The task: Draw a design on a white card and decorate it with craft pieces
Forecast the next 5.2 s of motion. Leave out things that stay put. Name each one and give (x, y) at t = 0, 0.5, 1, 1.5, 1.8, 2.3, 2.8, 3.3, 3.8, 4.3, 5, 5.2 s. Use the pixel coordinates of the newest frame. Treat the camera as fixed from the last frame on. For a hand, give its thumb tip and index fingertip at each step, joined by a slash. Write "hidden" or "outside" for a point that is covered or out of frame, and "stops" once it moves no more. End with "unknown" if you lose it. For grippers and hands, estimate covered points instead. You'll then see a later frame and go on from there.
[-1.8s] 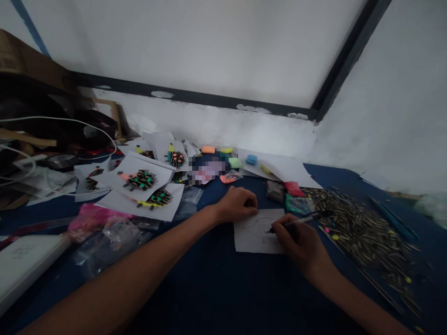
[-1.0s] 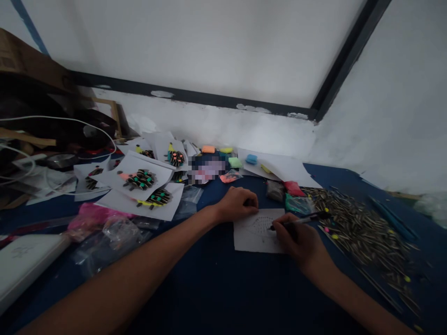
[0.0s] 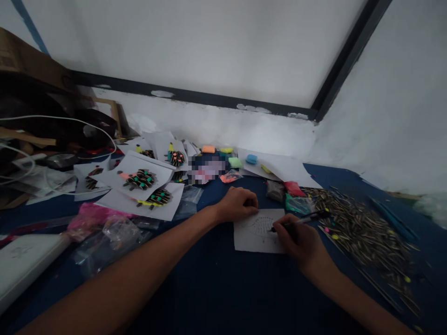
right hand: (274, 223)/(275, 233) (278, 221)/(281, 233) (275, 223)/(278, 233) (276, 223)/(277, 234) (276, 223)/(278, 233) (278, 222)/(280, 232) (279, 221)/(281, 233) stops

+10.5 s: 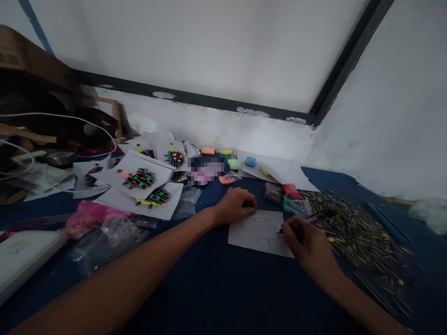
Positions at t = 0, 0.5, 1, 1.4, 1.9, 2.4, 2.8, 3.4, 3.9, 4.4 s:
black and grey marker pen: (307, 221) (307, 222) (307, 222) (309, 222) (308, 221) (308, 222) (308, 221) (308, 221) (310, 222) (296, 228)
right hand: (281, 223)/(285, 235) (281, 224)/(284, 236) (280, 224)/(284, 237) (284, 222)/(288, 235) (284, 222)/(287, 235) (283, 223)/(287, 236) (282, 223)/(287, 236) (283, 224)/(287, 237) (285, 222)/(289, 236) (270, 228)/(269, 234)

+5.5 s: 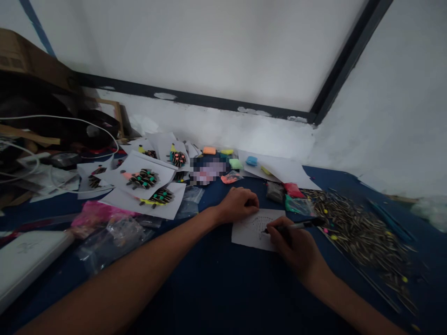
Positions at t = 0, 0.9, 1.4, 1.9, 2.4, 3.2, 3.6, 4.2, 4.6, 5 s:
right hand: (269, 227)/(267, 234) (269, 228)/(269, 235) (268, 229)/(265, 232) (267, 230)/(265, 233) (268, 230)/(265, 233) (272, 225)/(272, 234) (272, 225)/(271, 233) (271, 226)/(271, 235) (271, 226)/(272, 234) (276, 224)/(278, 235)

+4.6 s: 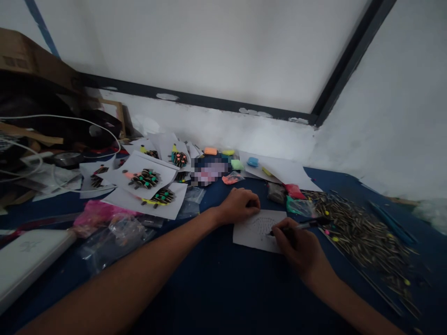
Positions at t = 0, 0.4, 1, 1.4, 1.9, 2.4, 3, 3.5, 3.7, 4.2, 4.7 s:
right hand: (273, 227)/(273, 236) (278, 225)/(279, 237) (275, 226)/(276, 237) (277, 226)/(278, 236) (276, 226)/(276, 236) (277, 227)/(278, 238) (275, 227)/(276, 238) (275, 227)/(277, 238) (275, 227)/(277, 239) (281, 225)/(284, 238) (278, 226)/(280, 236)

